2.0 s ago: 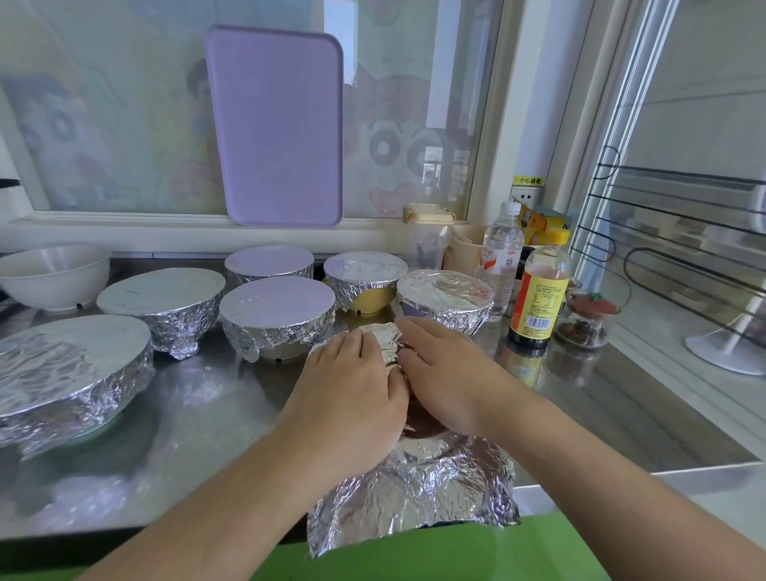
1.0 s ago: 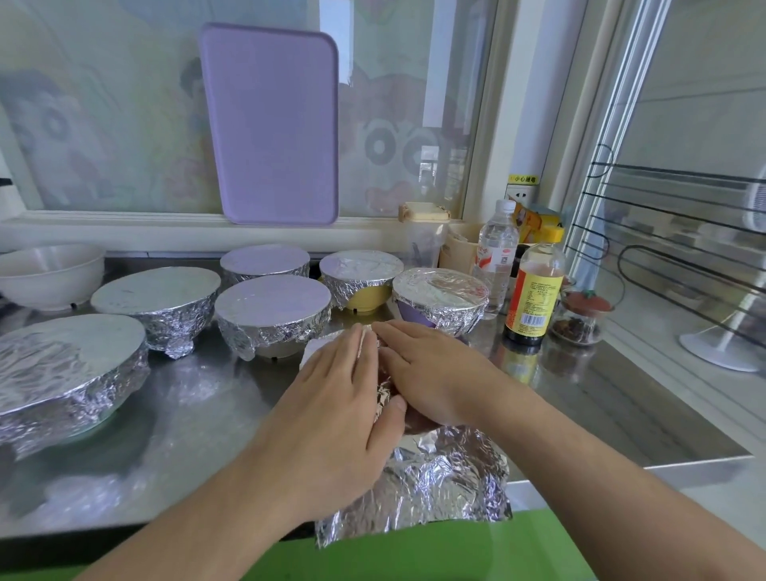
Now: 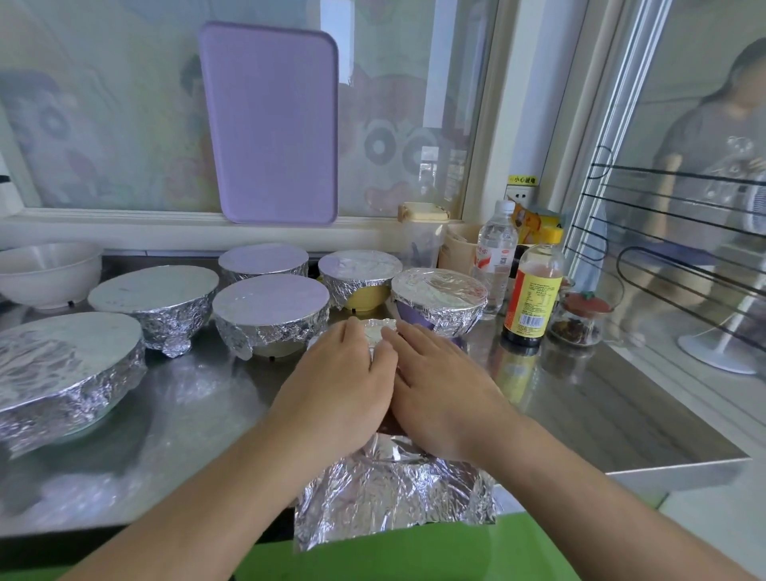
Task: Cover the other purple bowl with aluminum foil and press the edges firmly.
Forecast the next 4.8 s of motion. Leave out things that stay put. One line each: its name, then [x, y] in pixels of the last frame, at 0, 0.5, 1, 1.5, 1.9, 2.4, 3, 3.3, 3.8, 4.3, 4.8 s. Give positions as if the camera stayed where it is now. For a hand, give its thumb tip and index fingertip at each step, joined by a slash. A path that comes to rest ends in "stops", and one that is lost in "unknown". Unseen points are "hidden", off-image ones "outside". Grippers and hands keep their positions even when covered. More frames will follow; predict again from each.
aluminum foil sheet: [390, 449] [387, 447] [426, 457] [398, 422] [397, 393] [398, 395] [394, 382] [392, 381] [387, 378] [389, 378] [385, 384]
purple bowl: hidden hidden hidden hidden [397, 415] [398, 416] [394, 406] [393, 405] stops
left hand: [363, 389]/[361, 364] [357, 377]/[361, 357] [419, 373]/[387, 330] [442, 445]/[368, 322] [432, 458]/[365, 322] [415, 470]/[368, 322] [402, 480]/[359, 306] [401, 479]/[355, 308] [382, 474]/[358, 309] [388, 409]/[351, 308] [375, 430]/[346, 318]
right hand: [394, 365]/[384, 328] [393, 366]/[386, 318] [381, 367]/[374, 356] [379, 368]/[390, 306] [391, 454]/[414, 324] [404, 479]/[408, 325] [403, 474]/[409, 312] [403, 472]/[416, 313] [399, 459]/[407, 311] [423, 342]/[419, 307] [424, 321]/[426, 324]

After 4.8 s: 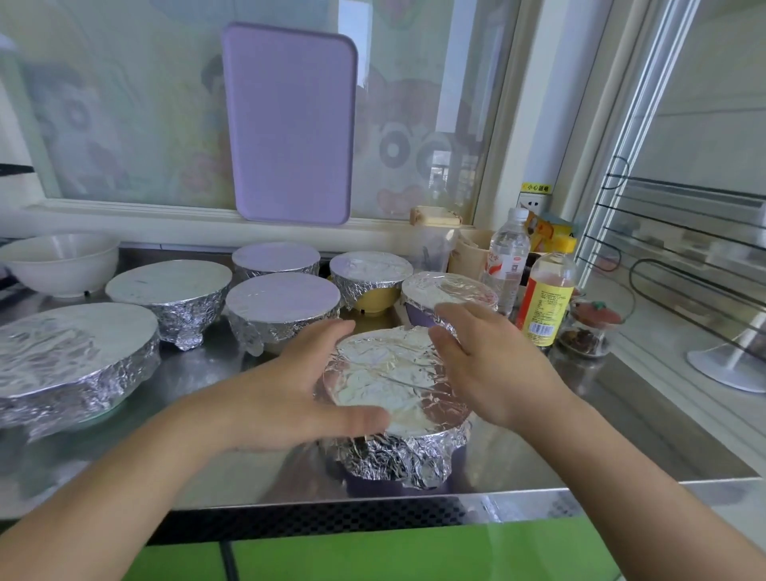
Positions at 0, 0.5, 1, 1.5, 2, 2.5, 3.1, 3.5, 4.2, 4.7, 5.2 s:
aluminum foil sheet: [395, 386] [396, 381] [402, 386] [420, 389] [412, 390] [406, 390] [402, 385] [399, 385] [393, 380] [404, 378] [400, 379]
left hand: [387, 430]/[358, 318] [344, 414]/[334, 309] [421, 400]/[352, 326] [460, 414]/[360, 321] [431, 419]/[360, 303] [434, 441]/[366, 309] [415, 463]/[374, 305] [407, 469]/[374, 308] [405, 491]/[368, 297] [432, 437]/[366, 298] [416, 457]/[373, 309]
right hand: [436, 325]/[437, 328] [445, 325]/[464, 362] [447, 338]/[458, 373] [469, 349]/[471, 364] [424, 340]/[428, 309] [428, 429]/[417, 323] [421, 459]/[418, 320] [408, 450]/[416, 315] [394, 456]/[420, 314] [425, 429]/[414, 311] [412, 454]/[417, 312]

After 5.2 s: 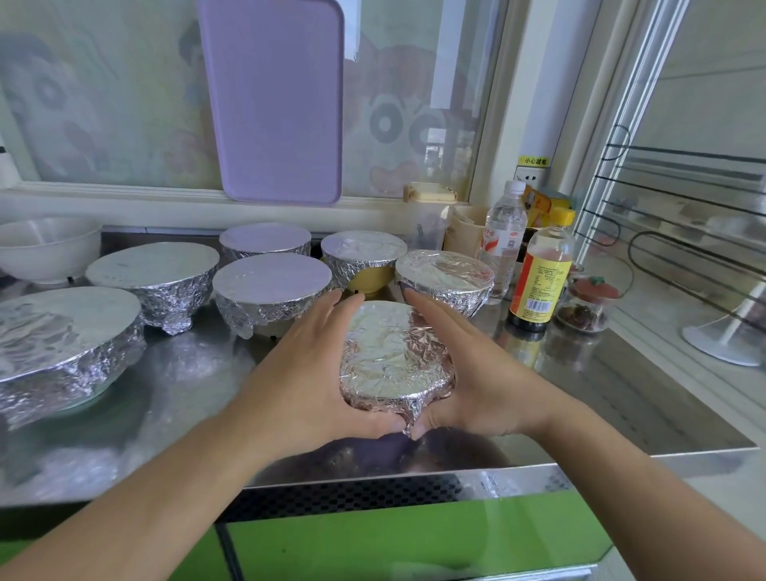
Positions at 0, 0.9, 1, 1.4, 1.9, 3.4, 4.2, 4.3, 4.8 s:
left hand: [410, 435]/[364, 286] [402, 441]/[366, 294] [396, 443]/[364, 292] [424, 413]/[344, 287] [432, 408]/[351, 286] [417, 413]/[352, 285] [435, 413]/[372, 302] [427, 417]/[368, 304] [414, 426]/[336, 282]
right hand: [406, 432]/[411, 289] [395, 438]/[412, 289] [402, 418]/[404, 299] [414, 334]/[410, 298] [401, 380]/[400, 300] unknown

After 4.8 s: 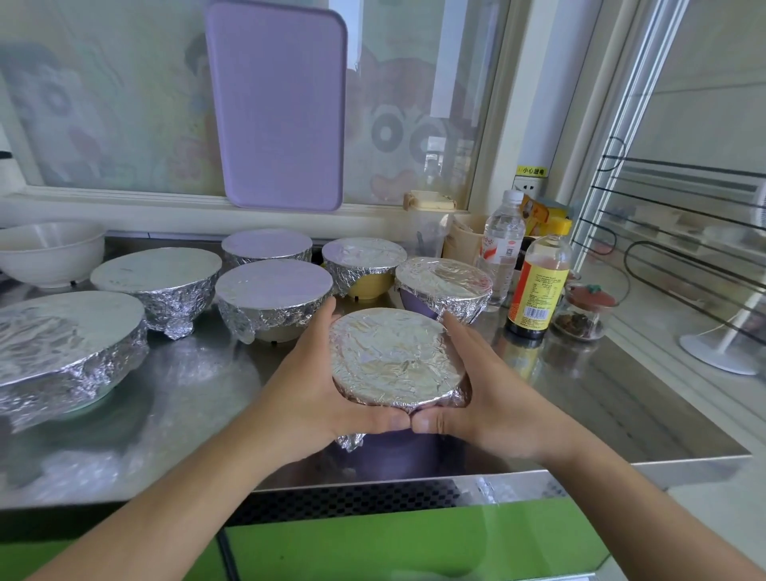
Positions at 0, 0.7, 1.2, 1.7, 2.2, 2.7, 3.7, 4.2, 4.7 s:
left hand: [413, 430]/[338, 289] [425, 433]/[345, 292] [409, 443]/[333, 306] [360, 316]/[355, 305] [345, 327]/[346, 317] [329, 332]/[342, 321] [349, 335]/[331, 314] [365, 324]/[326, 310] [418, 427]/[345, 308]
right hand: [409, 427]/[438, 306] [430, 420]/[437, 317] [428, 432]/[448, 306] [430, 307]/[412, 299] [457, 317]/[430, 313] [443, 341]/[424, 341] [452, 312]/[415, 314] [463, 323]/[435, 328] [414, 426]/[439, 344]

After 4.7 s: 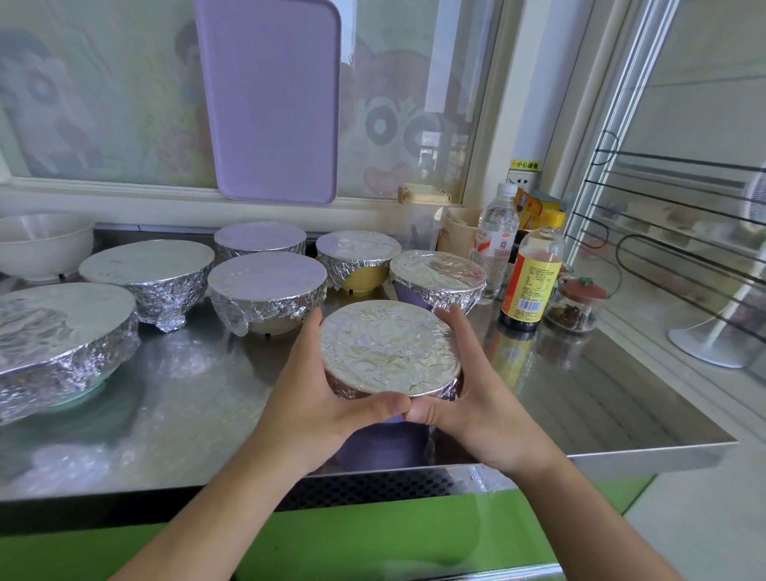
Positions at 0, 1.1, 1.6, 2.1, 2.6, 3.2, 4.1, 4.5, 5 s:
left hand: [412, 415]/[339, 299] [404, 422]/[357, 327] [376, 422]/[353, 328] [381, 426]/[348, 334] [389, 419]/[350, 329] [371, 402]/[343, 313] [325, 338]/[343, 318] [335, 320]/[354, 315] [374, 327]/[328, 306]
right hand: [408, 415]/[433, 333] [416, 409]/[443, 312] [407, 416]/[439, 307] [403, 417]/[442, 305] [396, 418]/[441, 303] [411, 403]/[453, 309] [444, 343]/[431, 335] [462, 317]/[435, 304] [438, 280]/[411, 286]

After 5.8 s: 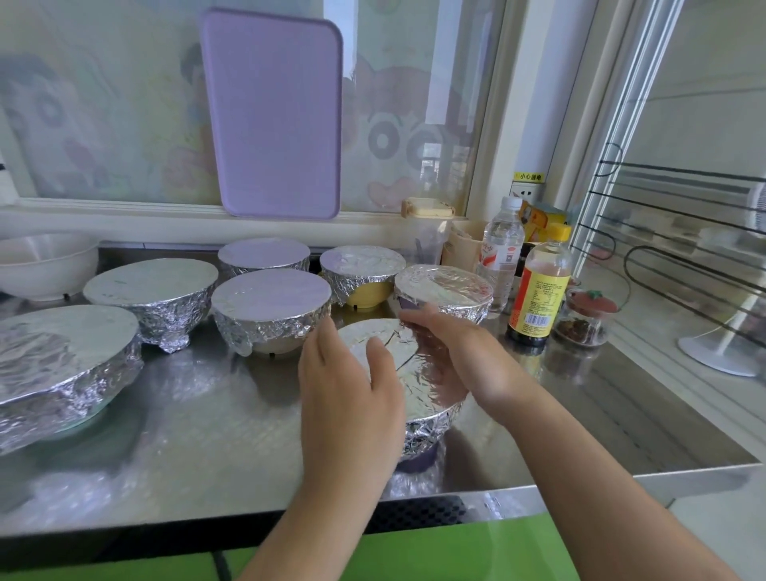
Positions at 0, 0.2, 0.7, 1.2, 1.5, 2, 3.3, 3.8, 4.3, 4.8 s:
aluminum foil sheet: [407, 369] [397, 371] [395, 370] [392, 370] [392, 371] [394, 367] [394, 373] [392, 368] [390, 370] [391, 360]
purple bowl: [410, 401] [404, 405] [399, 403] [394, 402] [394, 403] [396, 399] [396, 405] [393, 400] [392, 400] [392, 391]
left hand: [370, 334]/[322, 308] [344, 345]/[319, 324] [324, 347]/[318, 326] [323, 362]/[324, 339] [321, 357]/[326, 335] [324, 349]/[334, 330] [342, 351]/[317, 340] [304, 349]/[325, 338] [320, 357]/[328, 339] [323, 343]/[342, 336]
right hand: [418, 300]/[397, 311] [429, 312]/[404, 325] [454, 313]/[413, 329] [444, 328]/[422, 326] [448, 326]/[425, 336] [457, 332]/[422, 327] [468, 319]/[429, 330] [464, 329]/[428, 342] [454, 333]/[417, 323] [459, 329]/[427, 314]

